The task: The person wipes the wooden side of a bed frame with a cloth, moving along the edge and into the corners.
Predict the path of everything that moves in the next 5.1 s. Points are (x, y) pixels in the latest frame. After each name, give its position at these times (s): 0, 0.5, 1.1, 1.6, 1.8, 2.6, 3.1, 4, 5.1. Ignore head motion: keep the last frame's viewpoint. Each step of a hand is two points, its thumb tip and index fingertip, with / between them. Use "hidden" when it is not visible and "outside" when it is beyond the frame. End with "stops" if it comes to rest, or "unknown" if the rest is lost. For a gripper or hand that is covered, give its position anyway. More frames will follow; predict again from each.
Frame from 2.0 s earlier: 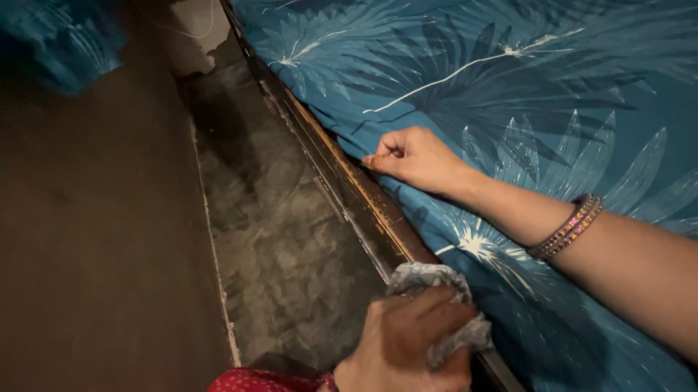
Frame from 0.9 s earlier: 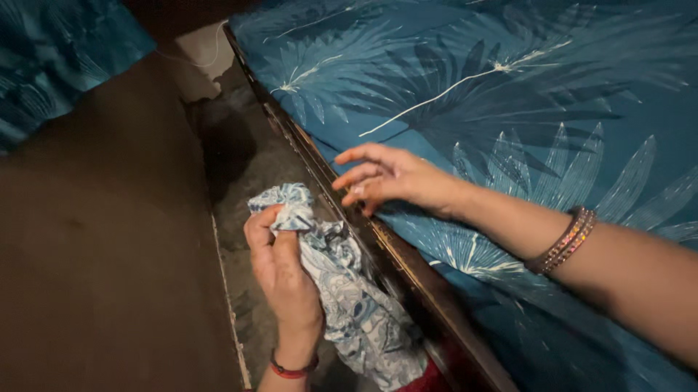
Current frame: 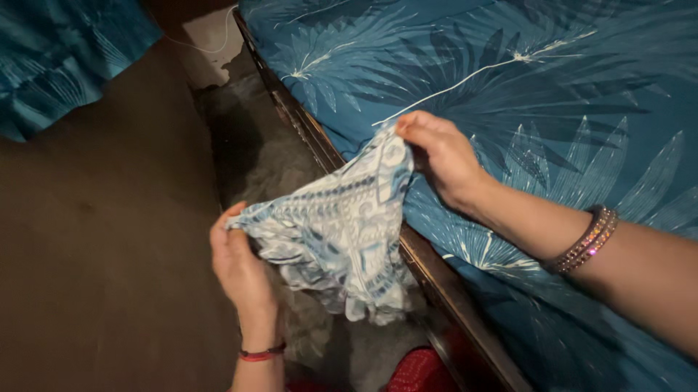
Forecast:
blue and white patterned cloth: (344, 234) (318, 238) (348, 286) (364, 236) (360, 206) (331, 251) (365, 224) (295, 239) (372, 199)
left hand: (239, 228)/(245, 205) (175, 225)/(178, 218) (320, 199)/(318, 194) (377, 243)/(376, 199) (373, 291)/(372, 269) (324, 258)/(305, 194) (370, 272)/(355, 227) (261, 243)/(243, 190) (383, 215)/(383, 184)
right hand: (402, 130)/(396, 133) (411, 130)/(408, 134) (369, 220)/(345, 185) (369, 166)/(353, 182) (408, 114)/(381, 132) (352, 273)/(330, 210) (370, 173)/(355, 156) (365, 224)/(359, 160) (423, 156)/(431, 159)

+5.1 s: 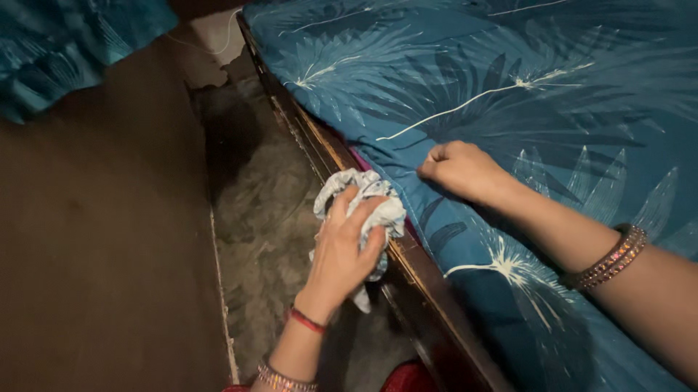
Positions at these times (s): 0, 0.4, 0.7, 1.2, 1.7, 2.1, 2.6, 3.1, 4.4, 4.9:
blue and white patterned cloth: (369, 212) (347, 190) (335, 174) (336, 176) (365, 227) (387, 230) (358, 198) (356, 223) (400, 346) (300, 217)
blue leaf-print bedsheet: (518, 150) (517, 144) (514, 141) (507, 142) (497, 142) (508, 128) (516, 138) (524, 147) stops
left hand: (380, 229)/(381, 197) (352, 169)/(347, 155) (340, 155)/(334, 141) (349, 155)/(343, 148) (370, 225)/(373, 195) (388, 222)/(391, 176) (360, 164)/(362, 141) (368, 177)/(365, 163) (370, 322)/(375, 288) (270, 212)/(264, 173)
right hand: (422, 170)/(430, 174) (419, 180)/(426, 182) (419, 187)/(426, 188) (413, 179)/(421, 180) (402, 173)/(411, 171) (416, 157)/(424, 156) (418, 171)/(425, 170) (414, 189)/(422, 188) stops

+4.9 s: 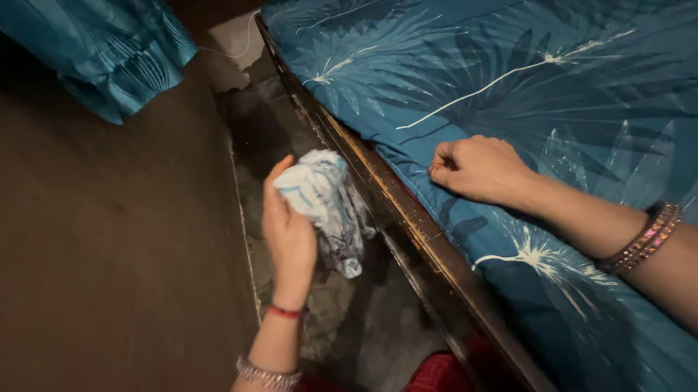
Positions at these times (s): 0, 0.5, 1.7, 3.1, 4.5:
blue and white patterned cloth: (329, 205) (375, 210) (325, 166) (339, 158) (353, 157)
blue leaf-print bedsheet: (543, 133) (547, 132) (525, 126) (525, 126) (544, 104)
left hand: (302, 200)/(296, 165) (399, 189)/(381, 150) (356, 131)/(354, 108) (364, 121)/(360, 105) (339, 129)/(342, 122)
right hand: (435, 176)/(443, 175) (439, 182)/(445, 179) (435, 189)/(433, 176) (449, 194)/(444, 177) (417, 100)/(427, 108)

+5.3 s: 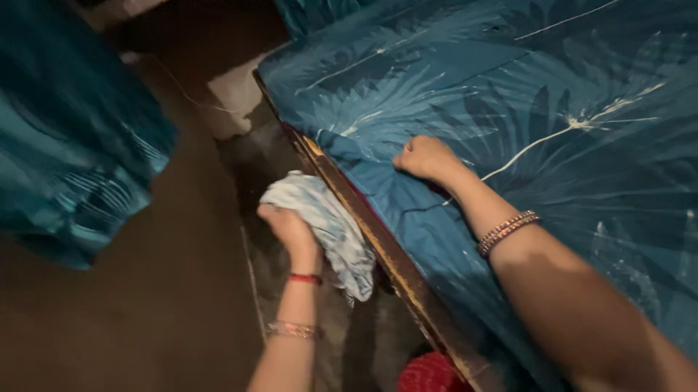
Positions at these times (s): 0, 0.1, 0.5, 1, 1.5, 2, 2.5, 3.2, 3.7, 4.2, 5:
blue and white patterned cloth: (325, 226) (350, 236) (354, 231) (309, 187) (313, 185) (314, 188) (322, 203) (352, 252) (357, 244) (348, 218) (337, 203)
left hand: (288, 200)/(287, 192) (336, 210)/(327, 188) (355, 198)/(331, 173) (330, 158)/(321, 150) (313, 152)/(305, 146) (319, 152)/(313, 146) (328, 167)/(324, 165) (374, 224)/(355, 191) (363, 200)/(346, 178) (345, 208)/(341, 187) (337, 188)/(338, 170)
right hand: (396, 163)/(411, 167) (397, 165)/(410, 167) (393, 164)/(407, 164) (396, 175)/(406, 172) (389, 177)/(399, 175) (386, 180)/(397, 178) (386, 179)/(397, 177) (392, 174)/(404, 167) (393, 174)/(406, 170) (393, 161)/(408, 162) (355, 207)/(336, 195)

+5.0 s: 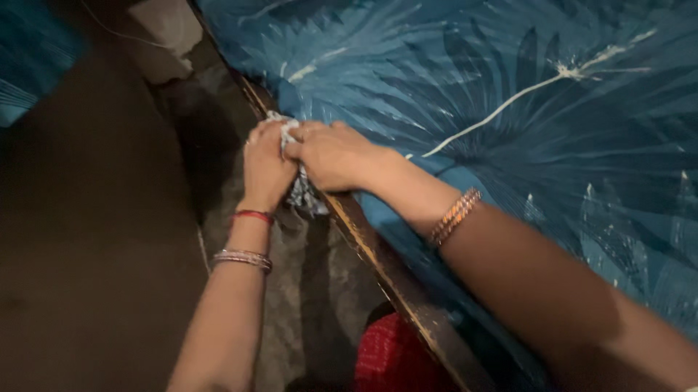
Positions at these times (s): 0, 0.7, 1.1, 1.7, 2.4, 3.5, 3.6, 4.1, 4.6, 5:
blue and white patterned cloth: (292, 163) (330, 210) (309, 192) (289, 160) (304, 190) (285, 164) (284, 161) (272, 143) (265, 142) (264, 145)
left hand: (291, 146)/(291, 124) (332, 220)/(329, 189) (310, 173)/(308, 151) (285, 137)/(281, 119) (321, 175)/(308, 155) (300, 138)/(285, 126) (300, 135)/(285, 123) (285, 122)/(283, 116) (280, 127)/(277, 119) (285, 125)/(282, 114)
right hand: (310, 167)/(288, 154) (317, 169)/(303, 161) (312, 162)/(284, 150) (329, 170)/(294, 151) (317, 161)/(314, 158) (319, 171)/(295, 134) (320, 174)/(294, 137) (311, 149)/(296, 139) (294, 142)/(282, 131) (300, 142)/(288, 128)

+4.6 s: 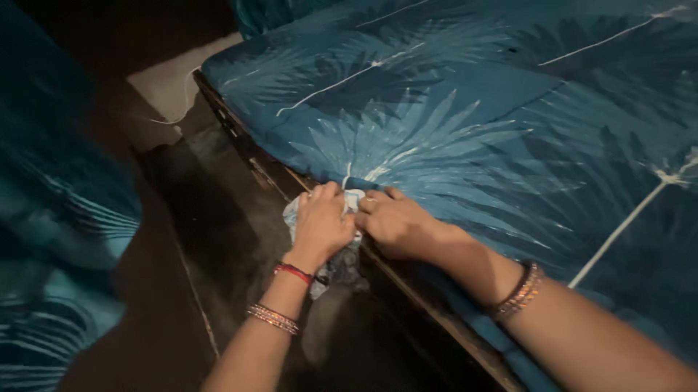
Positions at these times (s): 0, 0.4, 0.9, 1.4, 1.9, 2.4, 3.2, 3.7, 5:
blue and white patterned cloth: (333, 234) (332, 236) (330, 235) (335, 237) (336, 229) (335, 224) (302, 259) (289, 234) (277, 209)
blue leaf-print bedsheet: (523, 163) (523, 163) (523, 163) (523, 163) (523, 163) (500, 162) (509, 163) (508, 160) (505, 156)
left hand: (351, 218)/(345, 207) (356, 215)/(350, 202) (353, 209)/(350, 195) (352, 217)/(348, 205) (348, 217)/(344, 201) (329, 193)/(323, 174) (295, 189)/(308, 186) (286, 189)/(270, 163) (295, 169)/(297, 161)
right hand: (372, 236)/(356, 223) (377, 236)/(361, 219) (378, 244)/(359, 223) (372, 248)/(359, 232) (367, 240)/(358, 228) (367, 194)/(348, 175) (350, 178)/(352, 173) (350, 189)/(352, 181) (346, 189)/(343, 172)

